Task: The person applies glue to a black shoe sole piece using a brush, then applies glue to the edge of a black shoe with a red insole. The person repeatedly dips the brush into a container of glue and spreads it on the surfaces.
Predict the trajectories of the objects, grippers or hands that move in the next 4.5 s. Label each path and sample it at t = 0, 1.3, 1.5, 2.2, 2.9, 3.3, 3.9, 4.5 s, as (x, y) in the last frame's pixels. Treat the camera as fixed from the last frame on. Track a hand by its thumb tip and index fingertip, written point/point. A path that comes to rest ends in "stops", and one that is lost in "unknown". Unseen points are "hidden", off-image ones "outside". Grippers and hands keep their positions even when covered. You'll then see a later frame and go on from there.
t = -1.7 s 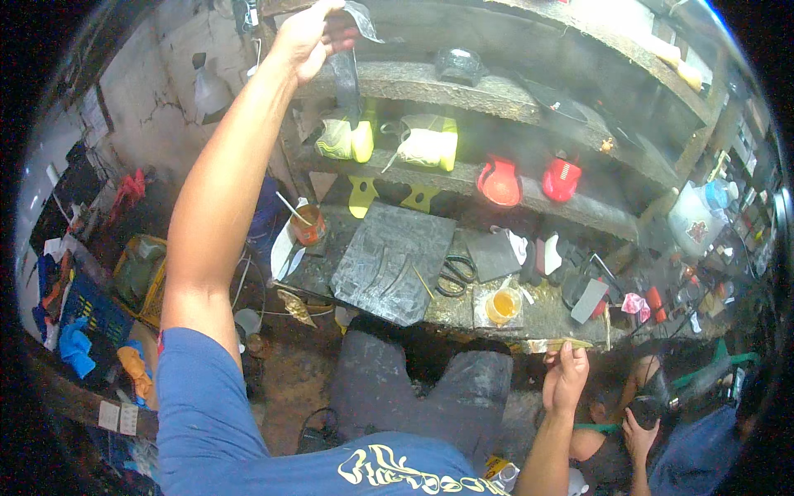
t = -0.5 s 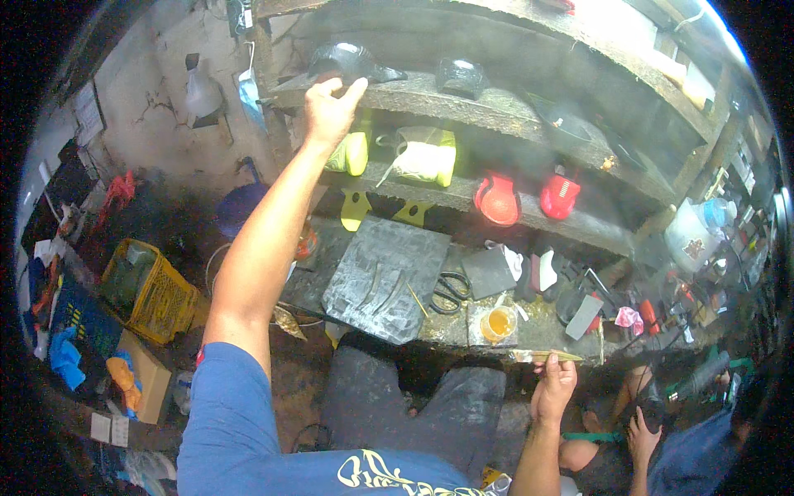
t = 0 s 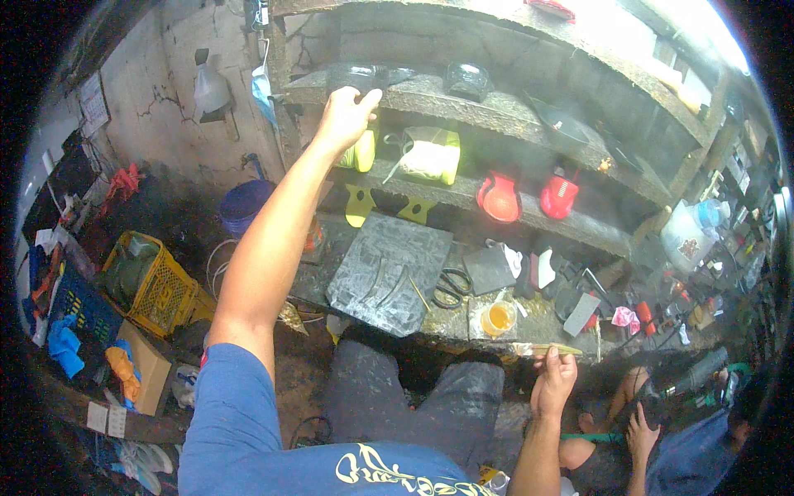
flat wooden glue brush: (546, 350) (546, 353) (545, 354) (543, 353) (379, 345) (309, 313) (298, 318) (308, 345)
glue-crusted yellowish pad: (293, 317) (293, 317) (293, 317) (293, 317) (293, 317) (271, 345) (271, 341) (272, 332)
left hand: (380, 94)/(367, 104) (371, 79)/(357, 94) (374, 77)/(354, 91) (328, 95)/(308, 95) (260, 296)/(274, 299) (237, 348)/(262, 343) (230, 337)/(268, 320) (232, 328)/(268, 314)
right hand: (555, 348)/(551, 348) (552, 352)/(552, 348) (552, 352)/(552, 348) (550, 352)/(550, 350) (396, 340)/(389, 335) (313, 315)/(308, 308) (303, 319)/(297, 314) (306, 343)/(306, 338)

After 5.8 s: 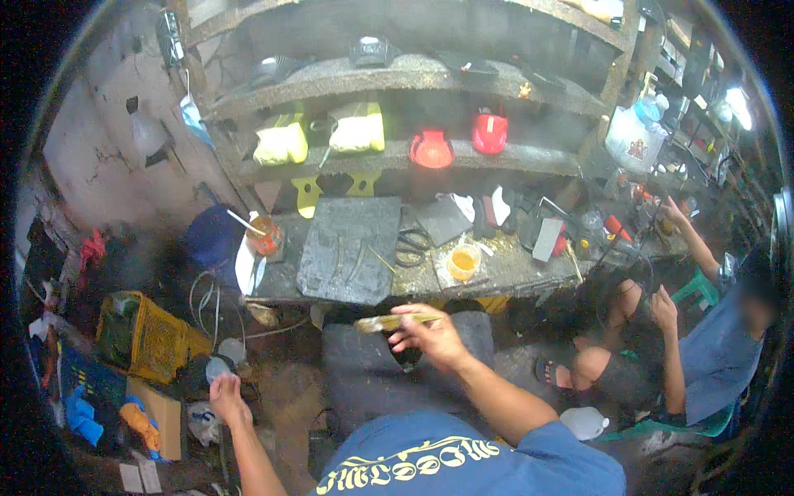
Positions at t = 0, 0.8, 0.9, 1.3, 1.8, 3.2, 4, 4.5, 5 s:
flat wooden glue brush: (395, 322) (488, 297) (486, 298) (501, 307) (504, 295) (547, 285) (530, 245) (414, 265) (334, 263)
black shoe with red lining: hidden hidden outside outside outside outside (251, 146) (363, 312) (301, 307)
left hand: (226, 373)/(222, 372) (279, 340)/(297, 352) (291, 337)/(308, 349) (317, 341)/(317, 340) (293, 336)/(305, 352) outside (253, 218)/(194, 203) (321, 355)/(306, 287) (289, 321)/(274, 295)
right hand: (402, 319)/(392, 312) (502, 280)/(492, 277) (498, 278)/(487, 276) (510, 282)/(499, 280) (507, 280)/(505, 271) (541, 292)/(543, 280) (505, 280)/(527, 231) (372, 306)/(415, 227) (320, 292)/(329, 245)

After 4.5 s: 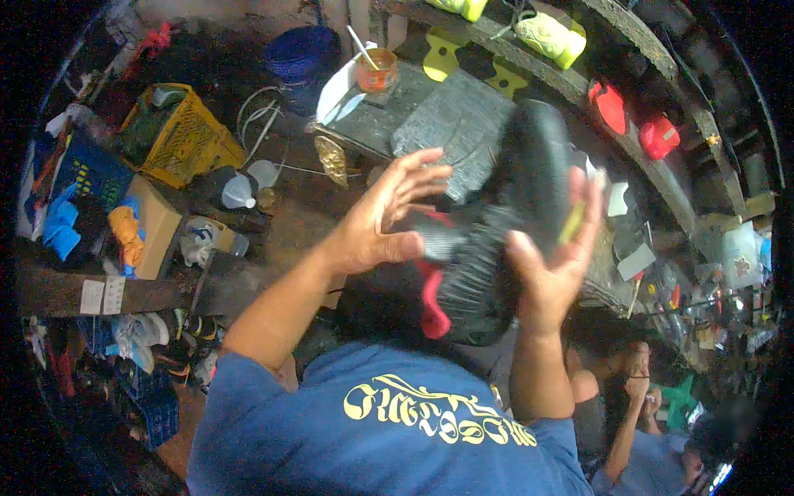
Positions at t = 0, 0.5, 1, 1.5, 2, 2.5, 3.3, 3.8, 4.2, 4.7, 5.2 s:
flat wooden glue brush: (576, 216) (466, 144) (443, 140) (450, 159) (440, 169) (425, 168) (448, 118) (448, 113) (442, 116) stops
black shoe with red lining: (499, 229) (398, 171) (366, 155) (360, 169) (359, 191) (360, 205) (349, 128) (310, 155) (280, 214) (286, 218) (260, 217)
yellow toothbrush: (362, 48) (362, 48) (362, 48) (362, 48) (362, 48) (362, 48) (362, 48) (362, 48) (361, 47) (384, 59) (398, 63)
left hand: (420, 254)/(423, 153) (376, 180)/(364, 140) (296, 154)/(319, 132) (376, 184)/(309, 104) (381, 221)/(319, 131) (385, 241)/(339, 163) (342, 146)/(394, 135) (303, 153)/(281, 112) (200, 200)/(225, 183) (214, 218)/(252, 177) (195, 207)/(264, 165)
right hand: (514, 230)/(595, 178) (439, 169)/(467, 121) (402, 186)/(447, 121) (415, 206)/(452, 143) (407, 210)/(437, 153) (402, 204)/(417, 155) (430, 131)/(443, 98) (442, 115)/(446, 108) (380, 55)/(368, 43) (386, 48)/(371, 41) (425, 56)/(424, 53)

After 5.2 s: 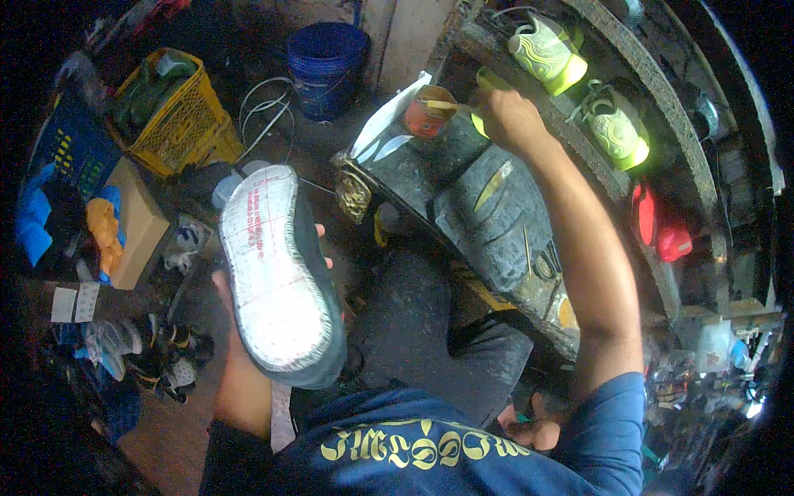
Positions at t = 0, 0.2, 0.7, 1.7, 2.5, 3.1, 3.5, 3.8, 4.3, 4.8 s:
glue-crusted yellowish pad: (352, 195) (352, 195) (352, 195) (352, 195) (352, 195) (309, 224) (312, 227) (309, 226) (317, 217) (360, 178)
black shoe with red lining: (280, 275) (276, 282) (267, 264) (290, 244) (318, 216) (206, 310) (202, 307) (195, 298) (206, 287) (230, 248)
yellow toothbrush: (452, 107) (459, 100) (457, 112) (468, 93) (485, 108) (343, 203) (370, 232) (356, 239) (457, 101) (457, 105)
left hand: (203, 261)/(292, 213) (188, 276)/(266, 228) (192, 266)/(235, 232) (234, 229)/(256, 214) (299, 223)/(315, 211) (229, 289)/(227, 245) (232, 288)/(227, 241) (223, 284)/(221, 239) (222, 275)/(222, 244) (190, 233)/(225, 200)
right hand: (485, 109)/(483, 105) (487, 117)/(485, 109) (478, 122)/(477, 112) (488, 112)/(487, 106) (509, 128)/(508, 121) (382, 220)/(372, 206) (389, 257)/(383, 245) (385, 263)/(377, 247) (481, 109)/(481, 108) (483, 116)/(483, 111)

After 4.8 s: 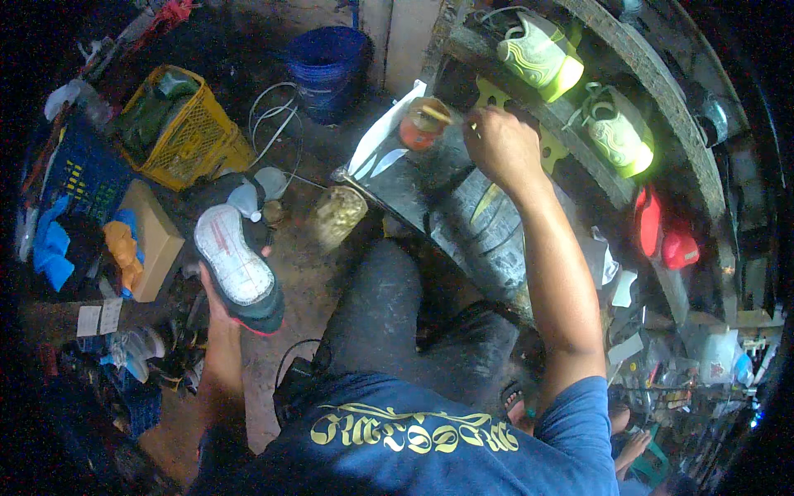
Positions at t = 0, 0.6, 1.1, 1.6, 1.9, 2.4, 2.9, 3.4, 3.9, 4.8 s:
black shoe with red lining: (239, 267) (286, 217) (316, 196) (355, 193) (375, 199) (385, 219) (381, 232) (370, 244) (313, 238) (328, 223)
yellow toothbrush: (447, 119) (459, 115) (458, 110) (456, 150) (482, 156) (495, 190) (474, 238) (447, 257) (427, 113) (445, 131)
left hand: (203, 256)/(232, 222) (279, 193)/(271, 171) (305, 233)/(295, 160) (324, 258)/(326, 160) (332, 269)/(344, 163) (341, 289)/(355, 183) (342, 302)/(354, 196) (344, 309)/(352, 211) (305, 246)/(279, 167) (327, 198)/(315, 138)
right hand: (476, 127)/(477, 121) (479, 134)/(480, 132) (478, 135)/(476, 137) (483, 177)/(486, 165) (504, 184)/(510, 173) (518, 213)/(527, 200) (512, 241)/(521, 228) (485, 253)/(492, 239) (448, 116)/(454, 118) (477, 135)/(483, 133)

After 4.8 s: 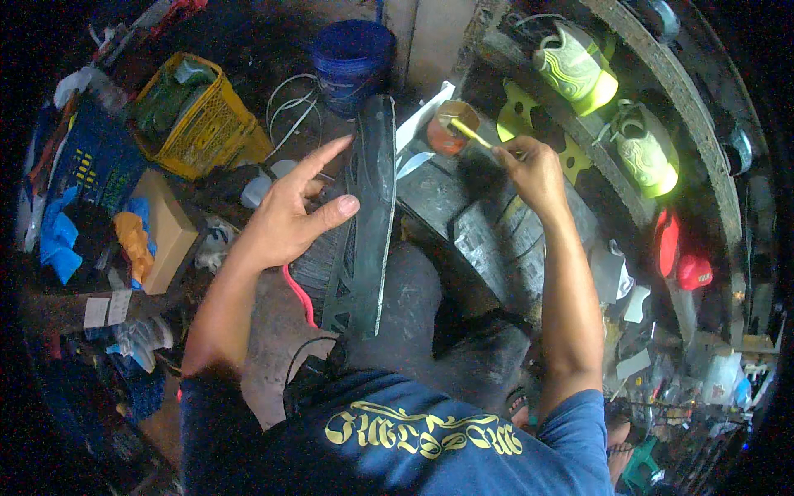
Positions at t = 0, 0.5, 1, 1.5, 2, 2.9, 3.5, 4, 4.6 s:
black shoe with red lining: (355, 229) (403, 242) (425, 241) (420, 244) (415, 253) (384, 267) (382, 279) (381, 302) (377, 305)
yellow toothbrush: (474, 136) (485, 187) (514, 173) (505, 210) (498, 225) (518, 191) (471, 216) (443, 233) (468, 243)
left hand: (355, 204)/(343, 140) (403, 229)/(394, 157) (417, 264)/(413, 166) (412, 256)/(413, 166) (419, 253)/(417, 167) (375, 232)/(366, 159) (368, 293)/(357, 182) (363, 332)/(361, 206) (361, 344)/(359, 213)
right hand: (506, 143)/(513, 141) (520, 213)/(522, 205) (540, 205)/(546, 194) (531, 232)/(538, 221) (530, 243)/(536, 233) (535, 230)/(535, 222) (489, 255)/(491, 238) (456, 273)/(457, 259) (495, 261)/(503, 251)

